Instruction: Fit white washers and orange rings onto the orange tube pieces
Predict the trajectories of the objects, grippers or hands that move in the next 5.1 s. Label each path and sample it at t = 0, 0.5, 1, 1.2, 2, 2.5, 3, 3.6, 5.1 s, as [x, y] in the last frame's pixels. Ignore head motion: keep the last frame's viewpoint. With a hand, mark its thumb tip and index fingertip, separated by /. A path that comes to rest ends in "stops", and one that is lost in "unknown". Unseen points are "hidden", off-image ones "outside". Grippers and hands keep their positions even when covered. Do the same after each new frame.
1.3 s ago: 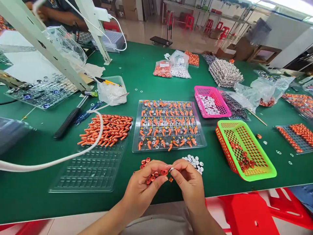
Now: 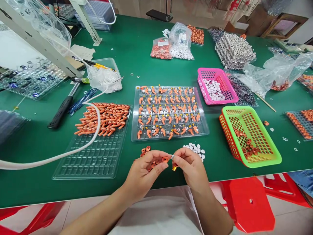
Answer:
orange tube piece with yellow tab: [175, 164] [171, 168] [172, 168] [172, 168] [173, 172] [175, 177] [172, 174] [171, 173] [174, 160]
orange ring cap: [165, 159] [166, 160] [166, 161] [166, 160] [167, 163] [168, 166] [167, 165] [167, 165] [167, 168]
left hand: [166, 163]/[169, 158] [166, 164]/[170, 158] [165, 163]/[169, 159] [166, 163]/[170, 159] [166, 166]/[172, 163] [166, 168]/[172, 166] [167, 168]/[171, 163] [168, 168]/[171, 164] [166, 169]/[168, 169]
right hand: [174, 156]/[174, 160] [172, 161]/[172, 165] [170, 160]/[171, 164] [170, 160]/[171, 164] [169, 161]/[171, 166] [170, 164]/[172, 171] [171, 165]/[173, 172] [171, 165]/[171, 170] [171, 162]/[170, 158]

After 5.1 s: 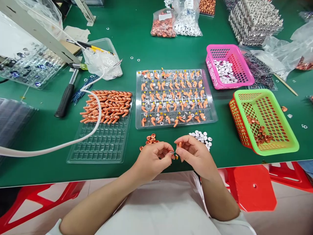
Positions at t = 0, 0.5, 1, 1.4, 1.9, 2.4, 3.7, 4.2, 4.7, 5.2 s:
orange tube piece with yellow tab: [179, 147] [178, 148] [176, 151] [174, 154] [178, 154] [180, 155] [173, 158] [176, 146] [176, 147] [175, 151]
orange ring cap: [173, 155] [171, 154] [171, 151] [170, 151] [173, 152] [171, 153] hidden [175, 152] [175, 155] [180, 158]
left hand: [171, 155]/[174, 156] [169, 156]/[172, 157] [172, 149]/[173, 150] [171, 150]/[172, 151] [173, 152]/[176, 152] [170, 154]/[174, 153] [175, 159]/[182, 152] [175, 144]/[178, 141] [176, 150]/[178, 146] [178, 154]/[182, 149]
right hand: [177, 149]/[176, 145] [175, 152]/[174, 146] [178, 151]/[174, 145] [176, 158]/[174, 152] [179, 158]/[177, 153] [179, 160]/[178, 154] [178, 154]/[178, 144] [180, 152]/[178, 150] [183, 147]/[180, 148] [182, 148]/[180, 149]

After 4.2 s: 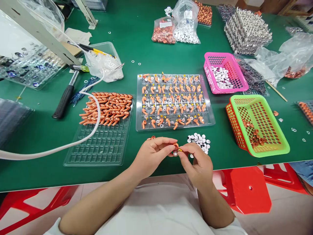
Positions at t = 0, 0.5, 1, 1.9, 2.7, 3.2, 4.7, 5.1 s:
orange tube piece with yellow tab: [176, 148] [176, 149] [176, 153] [178, 154] [178, 154] [180, 150] stops
orange ring cap: [175, 153] [175, 157] [180, 160] [183, 161] [183, 162] [182, 157] hidden [181, 156]
left hand: [176, 146]/[178, 143] [176, 152]/[178, 148] [178, 156]/[182, 151] [179, 158]/[182, 153] [179, 157]/[182, 155] [180, 152]/[181, 147] [182, 152]/[182, 148] [181, 150]/[181, 145]
right hand: [180, 154]/[178, 152] [183, 149]/[180, 150] [183, 150]/[180, 151] [184, 150]/[181, 152] [183, 151]/[181, 152] [185, 153]/[180, 151] [186, 153]/[185, 156] [186, 153]/[184, 156]

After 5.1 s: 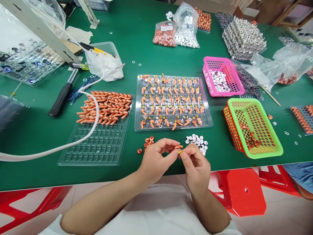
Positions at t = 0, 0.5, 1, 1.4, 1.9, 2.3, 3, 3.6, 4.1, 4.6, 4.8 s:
orange tube piece with yellow tab: [178, 148] [179, 149] [178, 149] [177, 151] [174, 150] [174, 151] [175, 149] [174, 151] [172, 149] [172, 150] [171, 152]
orange ring cap: [179, 157] [178, 157] [177, 156] [178, 159] [173, 159] [173, 158] [174, 157] [172, 158] stops
left hand: [180, 150]/[179, 146] [179, 151]/[181, 145] [177, 152]/[179, 146] [176, 155]/[180, 148] [174, 153]/[177, 149] [173, 153]/[176, 150] [173, 152]/[179, 149] [172, 153]/[178, 150] [172, 152]/[176, 150] stops
right hand: [184, 154]/[182, 156] [183, 154]/[181, 154] [182, 153]/[178, 152] [181, 152]/[180, 156] [179, 153]/[175, 154] [177, 154]/[176, 155] [178, 152]/[177, 154] [177, 153]/[176, 156] [175, 152]/[174, 154] [176, 153]/[175, 156] [175, 153]/[175, 157]

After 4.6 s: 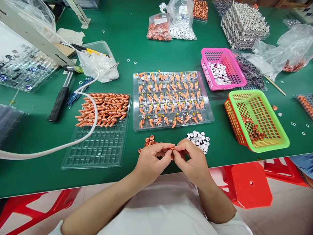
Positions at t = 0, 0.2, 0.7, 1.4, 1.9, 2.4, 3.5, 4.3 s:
orange tube piece with yellow tab: [173, 149] [172, 150] [172, 147] [176, 142] [177, 141] [177, 141] [178, 140] [177, 156]
orange ring cap: [172, 157] [172, 158] [171, 153] [176, 148] [178, 147] [178, 147] hidden [179, 161]
left hand: [172, 152]/[176, 148] [172, 153]/[175, 149] [171, 147]/[173, 145] [174, 145]/[177, 140] [174, 145]/[177, 140] [172, 146]/[177, 140] [173, 157]/[183, 142] [175, 160]/[181, 158]
right hand: [176, 152]/[176, 154] [176, 152]/[175, 155] [178, 149]/[175, 150] [178, 151]/[178, 147] [179, 151]/[179, 145] [179, 151]/[178, 145] [182, 150]/[179, 143] [180, 159]/[177, 154]

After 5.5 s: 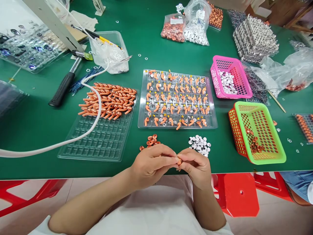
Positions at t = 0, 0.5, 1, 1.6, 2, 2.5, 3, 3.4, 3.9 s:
left hand: [175, 163]/[182, 164] [175, 163]/[181, 165] [176, 163]/[181, 166] [176, 164]/[181, 166] [174, 163]/[180, 165] [169, 159]/[179, 160] [169, 161]/[180, 160] [170, 161]/[183, 161] [179, 161]/[175, 166]

